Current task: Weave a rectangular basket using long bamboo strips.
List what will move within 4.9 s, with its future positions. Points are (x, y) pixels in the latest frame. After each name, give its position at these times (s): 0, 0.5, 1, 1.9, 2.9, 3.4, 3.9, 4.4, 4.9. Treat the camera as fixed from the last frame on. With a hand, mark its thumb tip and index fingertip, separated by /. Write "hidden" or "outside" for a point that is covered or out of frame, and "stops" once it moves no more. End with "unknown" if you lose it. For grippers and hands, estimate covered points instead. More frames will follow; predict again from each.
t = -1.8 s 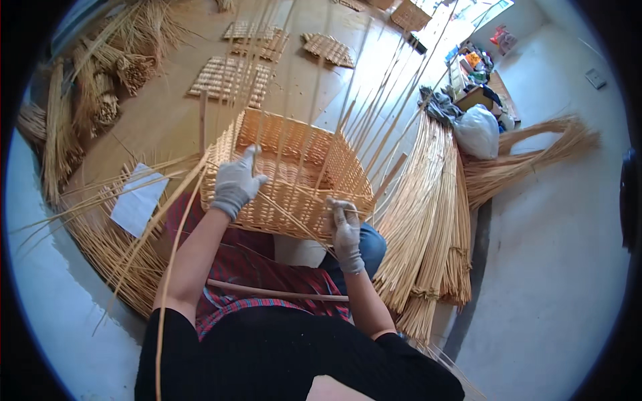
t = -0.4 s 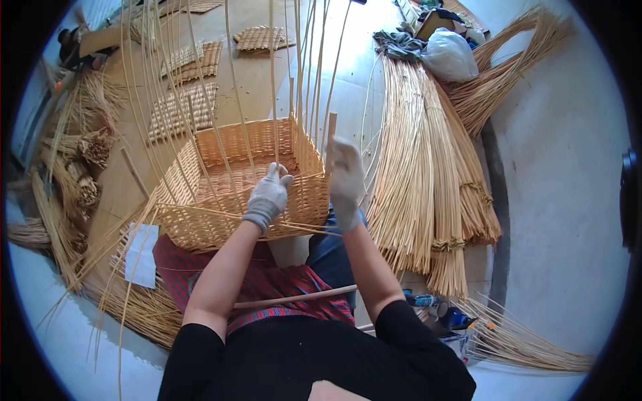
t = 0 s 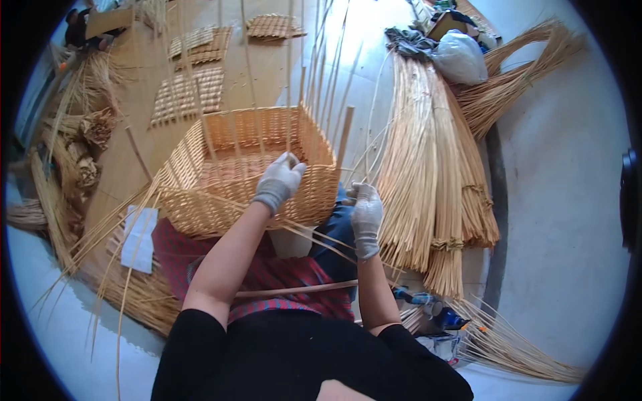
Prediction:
rectangular woven bamboo basket: (247, 168) (251, 172) (243, 173) (243, 172) (246, 169) (250, 173) (258, 171) (267, 164) (264, 158)
left hand: (300, 166)/(295, 164) (189, 194)/(188, 186) (197, 170)/(198, 176) (206, 173)/(183, 160) (252, 151)/(230, 143) (285, 163)/(280, 156) (330, 184)/(330, 148) (348, 167)/(342, 154) (347, 166)/(344, 155)
right hand: (360, 179)/(353, 179) (237, 193)/(240, 191) (257, 185)/(251, 187) (279, 176)/(275, 172) (301, 170)/(299, 167) (292, 131)/(303, 103) (350, 136)/(358, 115) (360, 176)/(367, 175) (346, 142)/(344, 123)

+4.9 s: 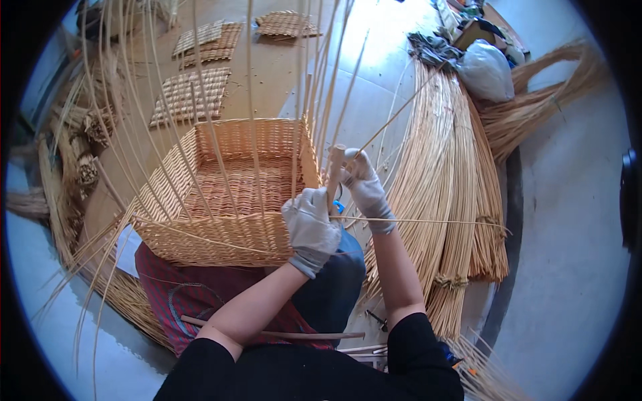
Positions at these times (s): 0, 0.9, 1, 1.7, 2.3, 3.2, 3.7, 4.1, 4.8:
rectangular woven bamboo basket: (233, 192) (229, 193) (229, 194) (231, 192) (230, 196) (213, 211) (225, 202) (215, 202) (205, 199)
left hand: (333, 206)/(329, 194) (337, 210)/(330, 189) (336, 211)/(329, 189) (340, 214)/(332, 190) (326, 223)/(318, 187) (282, 235)/(287, 215) (143, 220)/(142, 219) (159, 231)/(159, 226) (153, 230)/(158, 212)
right hand: (335, 174)/(336, 148) (321, 168)/(318, 167) (320, 166)/(316, 165) (310, 154)/(303, 129) (329, 165)/(328, 156) (313, 257)/(313, 235) (195, 254)/(196, 244) (123, 288)/(124, 278) (125, 255)/(131, 252)

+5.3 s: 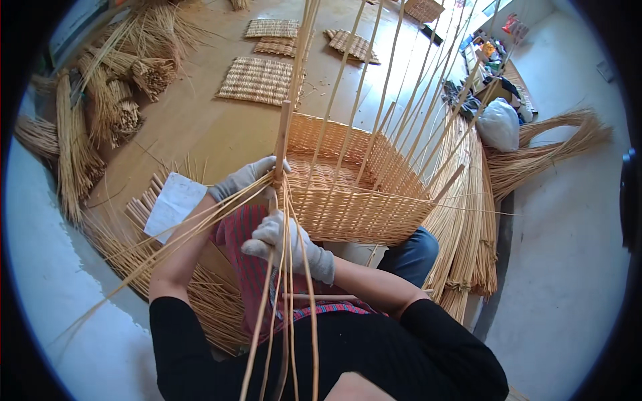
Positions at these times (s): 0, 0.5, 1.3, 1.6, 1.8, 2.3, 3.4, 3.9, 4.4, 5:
rectangular woven bamboo basket: (349, 180) (349, 182) (359, 189) (350, 186) stops
left hand: (280, 194)/(291, 170) (292, 187)/(287, 164) (289, 207)/(287, 195) (333, 187)/(320, 163) (328, 180)/(315, 176) (349, 211)/(362, 186) (271, 198)/(258, 195) (265, 200)/(249, 192) (297, 209)/(311, 180) (333, 212)/(354, 184)
right hand: (248, 254)/(259, 249) (369, 169)/(368, 170) (351, 179)/(349, 168) (361, 208)/(361, 201) (350, 144)/(355, 121) (390, 169)/(401, 147) (351, 211)/(355, 194) (274, 259)/(270, 248) (366, 182)/(362, 182) (382, 167)/(388, 147)

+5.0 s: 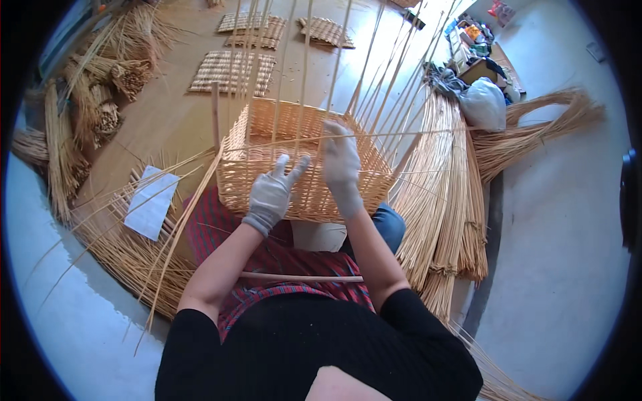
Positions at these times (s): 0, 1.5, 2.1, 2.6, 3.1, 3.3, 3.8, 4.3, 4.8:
left hand: (289, 190)/(306, 160) (272, 171)/(268, 160) (225, 167)/(230, 140) (246, 160)/(241, 143) (245, 177)/(241, 165) (274, 190)/(285, 161) (301, 157)/(293, 126) (313, 189)/(321, 161) (352, 195)/(364, 167)
right hand: (332, 140)/(335, 118) (398, 179)/(403, 170) (226, 219)/(225, 211) (261, 105)/(272, 77) (340, 169)/(338, 168) (315, 126)/(316, 116) (357, 180)/(355, 176) (349, 149)/(350, 142) (389, 159)/(395, 145)

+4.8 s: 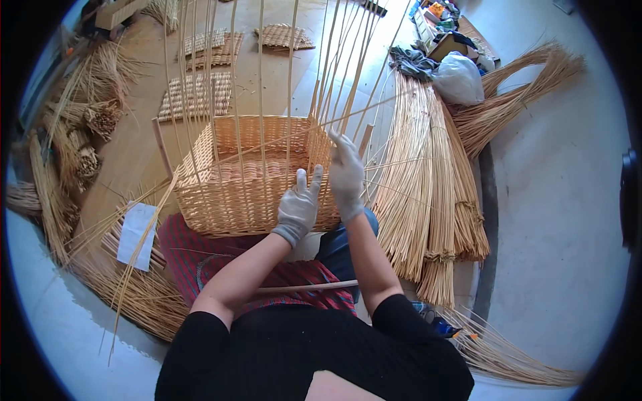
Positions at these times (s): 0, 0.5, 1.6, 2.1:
left hand: (312, 199)/(318, 168) (229, 207)/(223, 190) (213, 175)/(208, 174) (246, 193)/(254, 165)
right hand: (341, 154)/(344, 138) (368, 180)/(383, 166) (227, 144)/(226, 119) (271, 134)/(273, 109)

